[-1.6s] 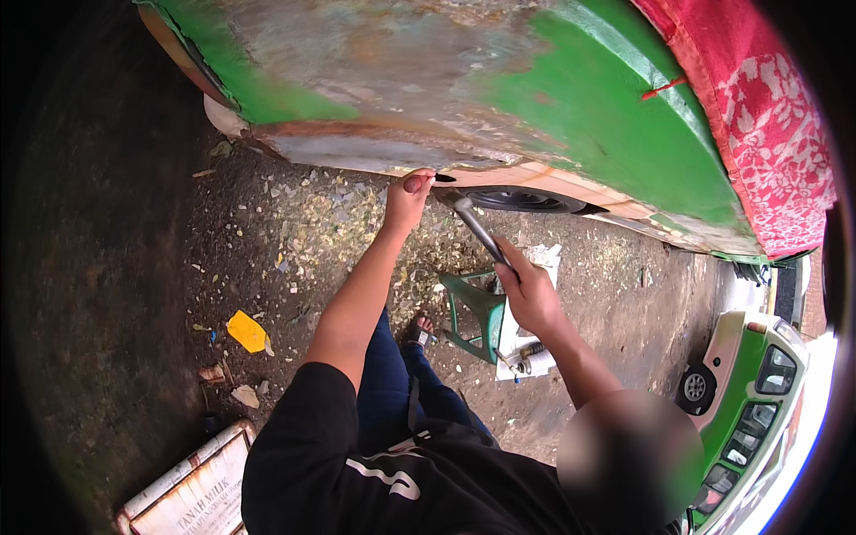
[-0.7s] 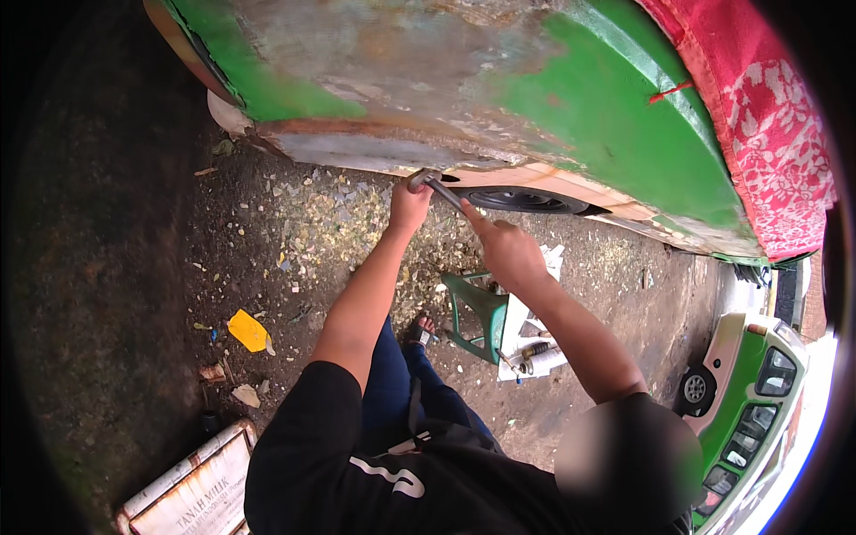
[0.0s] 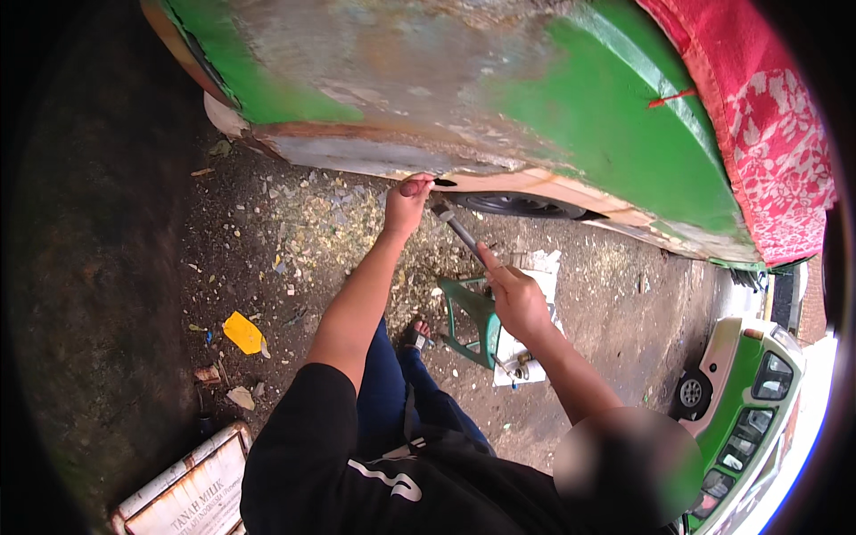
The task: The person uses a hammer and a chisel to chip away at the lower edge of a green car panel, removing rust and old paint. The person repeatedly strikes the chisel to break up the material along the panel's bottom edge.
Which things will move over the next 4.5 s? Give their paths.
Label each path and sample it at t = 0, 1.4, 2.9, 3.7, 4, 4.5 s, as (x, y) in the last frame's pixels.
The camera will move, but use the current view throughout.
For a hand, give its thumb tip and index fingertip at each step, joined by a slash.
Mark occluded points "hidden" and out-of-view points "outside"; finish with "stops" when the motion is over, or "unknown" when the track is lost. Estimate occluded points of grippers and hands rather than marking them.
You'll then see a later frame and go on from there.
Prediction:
hammer with dark metal handle: (465, 238) (495, 271) (489, 268) (487, 289) (495, 292) (509, 295)
red-handled chisel: (417, 186) (416, 201) (444, 210) (450, 214) stops
left hand: (430, 185)/(431, 179) (429, 197)/(428, 190) (453, 209)/(455, 193) (457, 231)/(472, 220) (468, 224)/(475, 216) (476, 224)/(454, 221)
right hand: (492, 280)/(480, 247) (513, 313)/(510, 281) (510, 307)/(503, 276) (508, 326)/(504, 298) (513, 330)/(512, 302) (522, 333)/(523, 305)

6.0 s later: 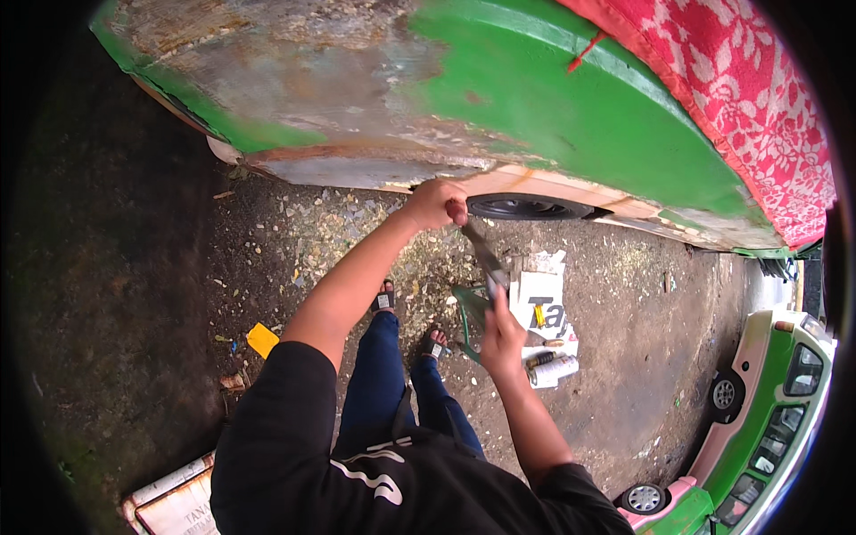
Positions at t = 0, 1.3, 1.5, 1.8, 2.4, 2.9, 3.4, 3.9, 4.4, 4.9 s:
hammer with dark metal handle: (494, 278) (483, 279) (503, 289) (489, 282) (517, 307) (535, 329) (579, 362) (586, 354) (557, 307) (552, 246)
red-handled chisel: (453, 205) (447, 213) (444, 215) (455, 210) (442, 235) (424, 271) (322, 327) (302, 324) (382, 249) (406, 212)
left hand: (453, 208)/(446, 205) (461, 222)/(448, 218) (459, 220)/(447, 217) (466, 217)/(452, 212) (456, 243)/(445, 240) (449, 274)/(425, 272) (342, 307)/(341, 302) (322, 310)/(313, 305) (399, 245)/(403, 237) (419, 210)/(423, 203)
right hand: (486, 314)/(492, 285) (490, 317)/(497, 292) (491, 317)/(499, 291) (484, 324)/(493, 296) (511, 343)/(523, 318) (535, 369)/(543, 341) (563, 399)/(572, 375) (571, 391)/(579, 366) (552, 350)/(558, 324) (545, 290)/(553, 264)

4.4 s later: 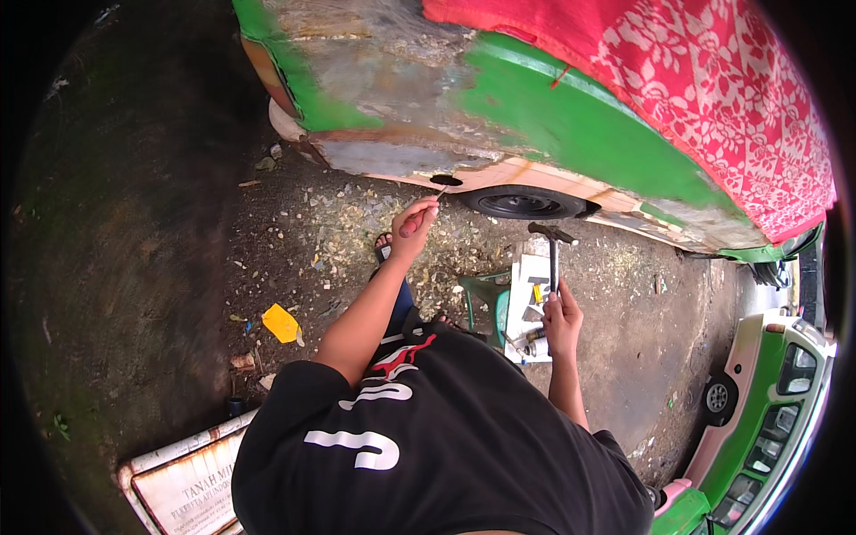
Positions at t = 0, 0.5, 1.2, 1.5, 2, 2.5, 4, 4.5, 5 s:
hammer with dark metal handle: (554, 262) (548, 210) (548, 250) (541, 241) (530, 238) (524, 236) (455, 227) (472, 228) (478, 233)
red-handled chisel: (420, 214) (436, 192) (433, 191) (436, 193) (443, 200) (448, 197) (449, 194) (442, 195) (448, 203)
left hand: (433, 211)/(436, 206) (446, 192)/(449, 186) (445, 189)/(447, 185) (449, 190)/(452, 186) (452, 196)/(457, 193) (458, 192)/(459, 184) (459, 185)/(461, 181) (458, 188)/(457, 183) (459, 197)/(462, 191)
right hand: (551, 295)/(555, 278) (544, 239)/(549, 225) (550, 280)/(554, 266) (546, 273)/(550, 259) (539, 270)/(544, 254) (532, 267)/(536, 247) (483, 248)/(465, 223) (497, 256)/(487, 231) (499, 261)/(493, 239)

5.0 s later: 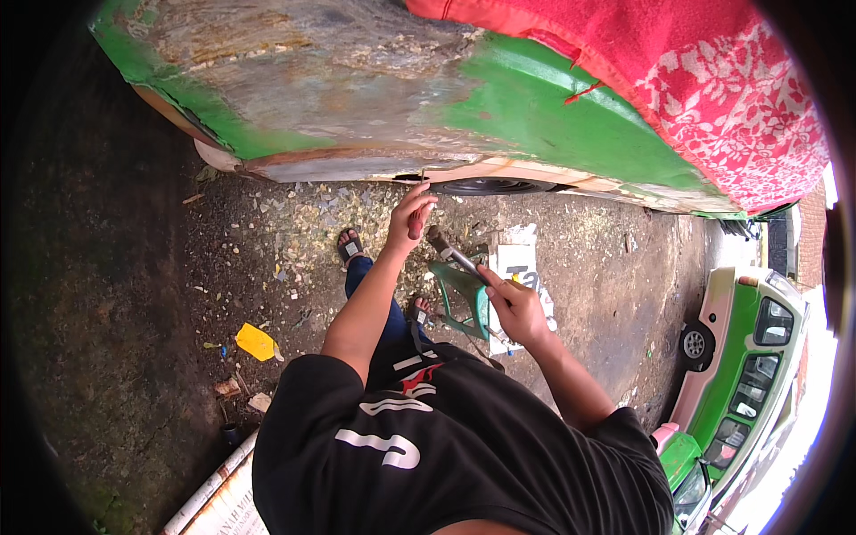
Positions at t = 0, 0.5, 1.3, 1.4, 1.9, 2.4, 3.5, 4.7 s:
hammer with dark metal handle: (464, 262) (470, 267) (489, 274) (491, 275) (495, 283) (498, 287) (492, 277) (458, 244)
red-handled chisel: (419, 214) (415, 214) (405, 205) (405, 204) (398, 208) (388, 207) (412, 207) (411, 196)
left hand: (431, 205)/(434, 198) (428, 207)/(432, 201) (418, 198)/(419, 192) (415, 196)/(416, 190) (411, 199)/(412, 192) (398, 194)/(398, 184) (419, 199)/(424, 193) (419, 194)/(423, 191)
right hand: (490, 292)/(482, 268) (494, 299)/(488, 274) (505, 304)/(503, 280) (508, 305)/(506, 283) (508, 305)/(505, 287) (508, 312)/(507, 295) (502, 303)/(502, 284) (474, 279)/(471, 257)

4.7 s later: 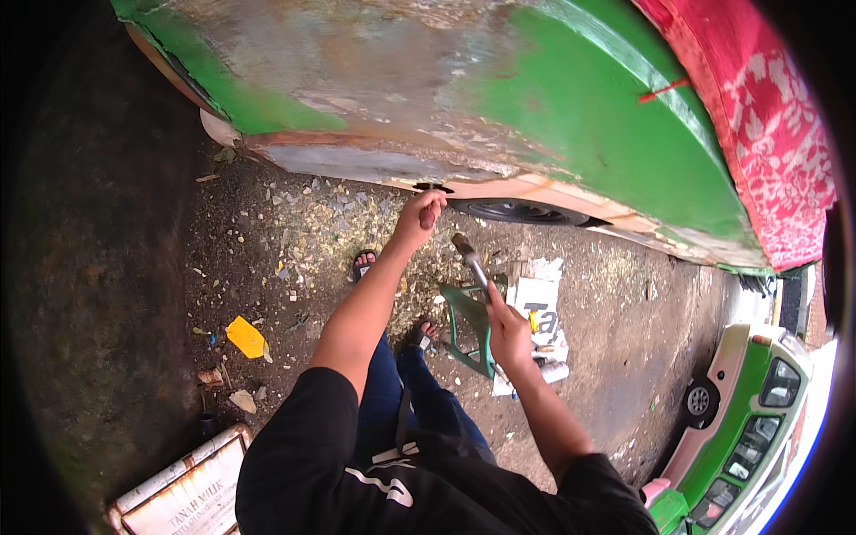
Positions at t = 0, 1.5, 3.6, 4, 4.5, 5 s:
hammer with dark metal handle: (476, 270) (497, 268) (416, 179) (437, 160) (425, 177) (407, 172)
red-handled chisel: (431, 209) (399, 191) (435, 188) (420, 203) (424, 197) (428, 204)
left hand: (440, 208)/(445, 205) (417, 187)/(413, 187) (452, 193)/(449, 198) (429, 200)/(426, 200) (435, 194)/(430, 194) (440, 196)/(438, 195)
right hand: (489, 313)/(490, 287) (509, 303)/(511, 279) (469, 193)/(432, 180) (484, 185)/(462, 159) (468, 200)/(442, 171) (455, 193)/(427, 165)

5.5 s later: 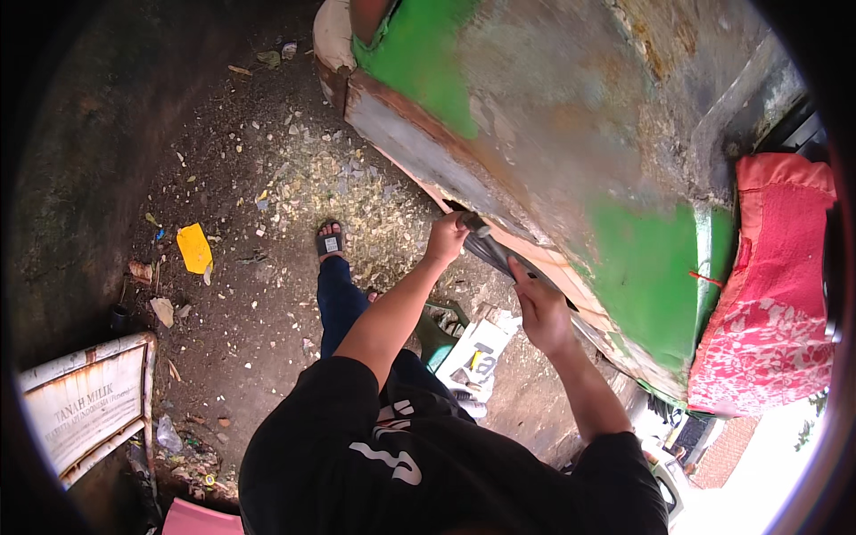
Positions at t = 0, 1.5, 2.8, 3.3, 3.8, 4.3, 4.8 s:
hammer with dark metal handle: (496, 250) (519, 305) (550, 352) (497, 375) (493, 350) (486, 352) (485, 347)
red-handled chisel: (461, 223) (466, 247) (466, 247) (470, 261) stops
left hand: (474, 214)/(475, 213) (463, 252)/(476, 242) (469, 252)/(476, 251) (478, 275)/(482, 270) (470, 277)/(465, 259) (471, 279)/(467, 260) (478, 274)/(470, 259)
right hand: (525, 289)/(514, 260) (517, 341)/(524, 319) (524, 385)/(541, 369) (477, 403)/(492, 389) (475, 381)/(488, 365) stops

